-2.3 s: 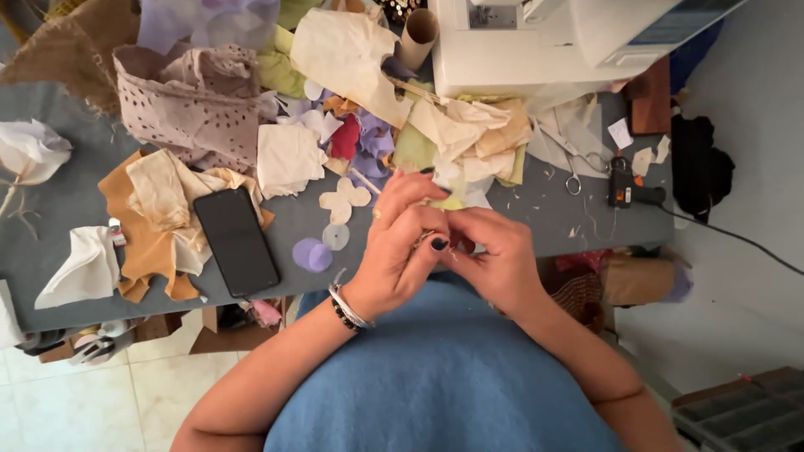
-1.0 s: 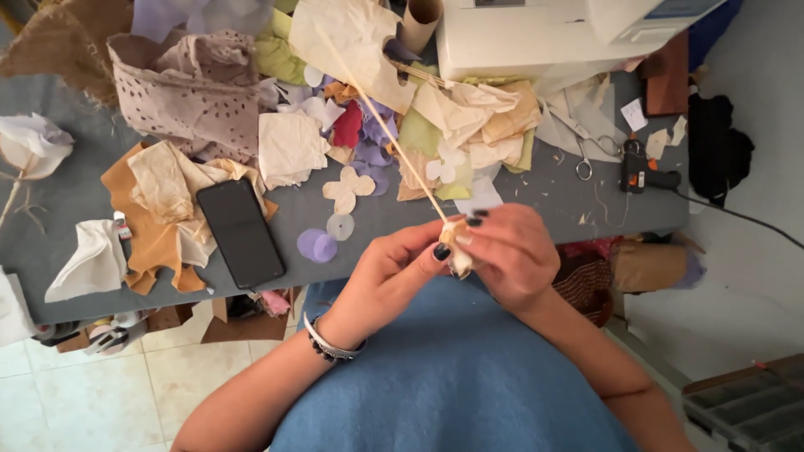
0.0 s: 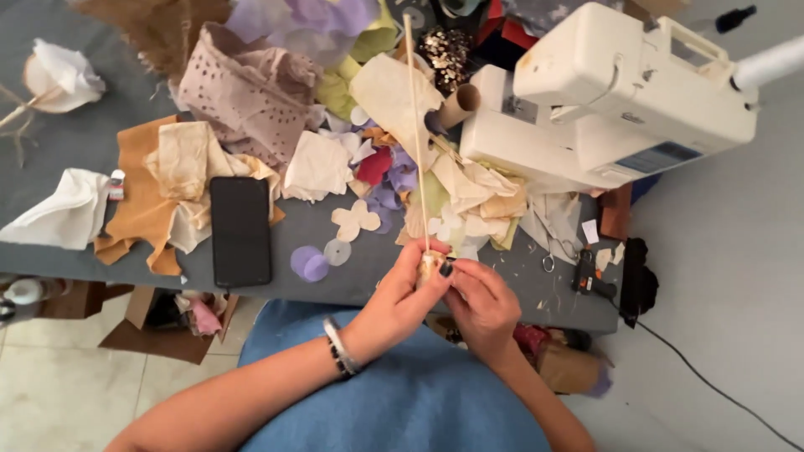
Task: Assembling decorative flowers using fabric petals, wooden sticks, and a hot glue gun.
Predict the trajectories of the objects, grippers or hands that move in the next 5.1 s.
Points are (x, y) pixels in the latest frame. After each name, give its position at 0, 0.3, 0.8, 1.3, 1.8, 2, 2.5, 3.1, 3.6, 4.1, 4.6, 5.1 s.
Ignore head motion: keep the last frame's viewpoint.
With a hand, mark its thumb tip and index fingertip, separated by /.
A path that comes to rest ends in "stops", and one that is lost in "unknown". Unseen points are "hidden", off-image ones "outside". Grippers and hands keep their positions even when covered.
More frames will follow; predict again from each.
beige fabric flower on a wooden stick: (420, 169) (391, 170) (381, 167) (490, 215) (513, 238) (526, 247) (526, 267) (530, 286) (482, 237) (471, 292) (480, 282) (469, 275)
left hand: (442, 274)/(445, 251) (430, 261)/(436, 245) (429, 260)/(429, 259) (438, 312)/(429, 293) (434, 316)/(438, 269) (438, 307)/(443, 261) (419, 262)/(435, 216) (428, 299)/(440, 228) (414, 292)/(419, 226) (419, 270)/(447, 243) (450, 302)/(468, 228) (433, 270)/(444, 239)
right hand: (439, 275)/(447, 274) (427, 271)/(446, 268) (423, 272)/(428, 278) (431, 277)/(429, 272) (425, 303)/(425, 285) (423, 304)/(425, 284) (426, 265)/(427, 255) (425, 292)/(429, 271) (467, 291)/(462, 280) (509, 294)/(502, 277) (506, 286)/(496, 278) (493, 282)/(485, 272)

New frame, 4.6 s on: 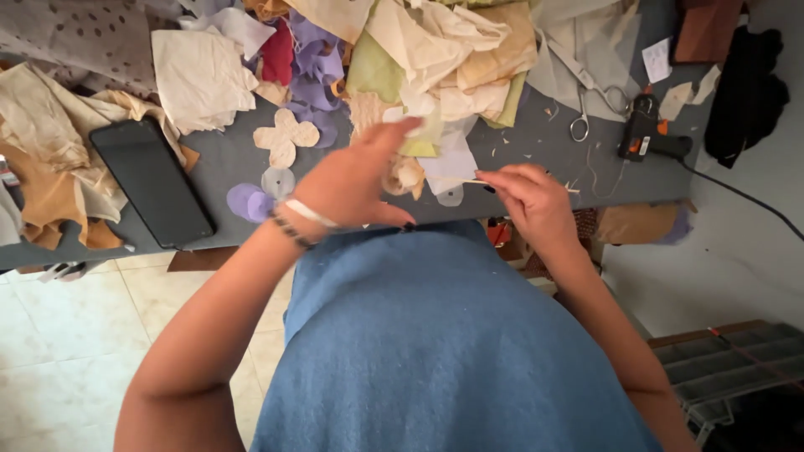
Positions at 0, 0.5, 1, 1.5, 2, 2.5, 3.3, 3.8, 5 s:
beige fabric flower on a wooden stick: (467, 181) (446, 178) (451, 183) (439, 179) (452, 183) stops
left hand: (409, 231)/(420, 123) (367, 203)/(366, 162) (259, 251)/(264, 254) (252, 256)/(251, 257) (268, 261)/(264, 262) (260, 200)/(265, 183) (332, 303)/(348, 293) (341, 323)/(342, 321) (210, 96)/(208, 87)
right hand: (497, 185)/(481, 178) (477, 186)/(463, 175) (480, 189)/(478, 177) (469, 196)/(475, 196) (475, 253)/(468, 250) (491, 261)/(489, 258) (558, 270)/(564, 277) (638, 112)/(637, 112) (456, 164)/(454, 143)

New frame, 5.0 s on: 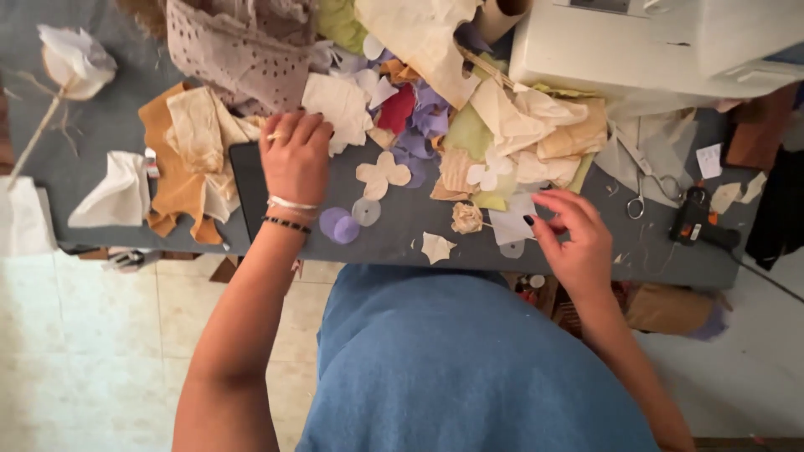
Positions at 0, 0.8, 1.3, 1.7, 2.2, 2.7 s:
cream square fabric piece: (335, 110) (347, 145) (348, 148) (352, 164) (328, 155) (328, 155)
left hand: (332, 131)/(333, 125) (278, 126)/(280, 110) (285, 144)/(282, 130) (323, 178)/(326, 161) (241, 264)/(231, 247) (109, 206)/(74, 202)
right hand: (532, 216)/(535, 198) (475, 226)/(475, 211) (428, 240)/(433, 237) (334, 222)/(344, 146) (374, 159)/(403, 91) (326, 221)/(326, 172)

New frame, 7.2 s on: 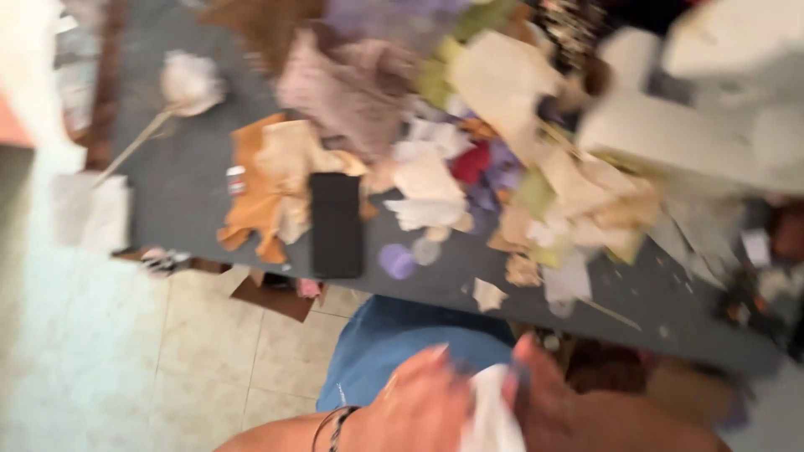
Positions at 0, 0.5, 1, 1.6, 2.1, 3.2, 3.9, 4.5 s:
beige fabric flower on a wooden stick: (568, 294) (568, 294) (568, 294) (568, 294) (568, 294) (568, 294) (574, 284) (602, 304)
folded white tissue: (492, 409) hidden hidden (153, 216) (153, 216) hidden hidden hidden
right hand: (532, 368)/(512, 379) (570, 342)/(577, 353) (580, 355)/(592, 339) (578, 353)/(591, 350) (615, 374)/(614, 367) (603, 313)/(601, 292) (600, 297)/(597, 294) (633, 321)/(631, 315)

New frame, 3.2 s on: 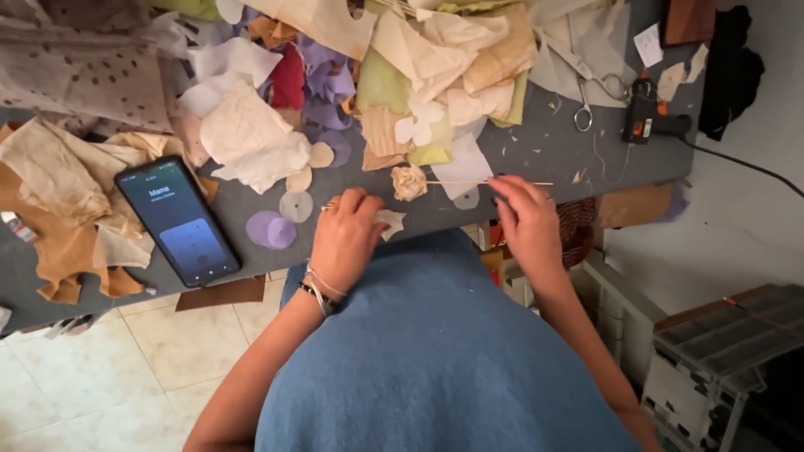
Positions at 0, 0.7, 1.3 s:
beige fabric flower on a wooden stick: (457, 183) (469, 179) (502, 189)
left hand: (380, 228)/(375, 211) (360, 230)/(358, 212) (340, 299)/(337, 310)
right hand: (500, 201)/(491, 181) (497, 183)/(493, 181) (535, 194)/(531, 189)

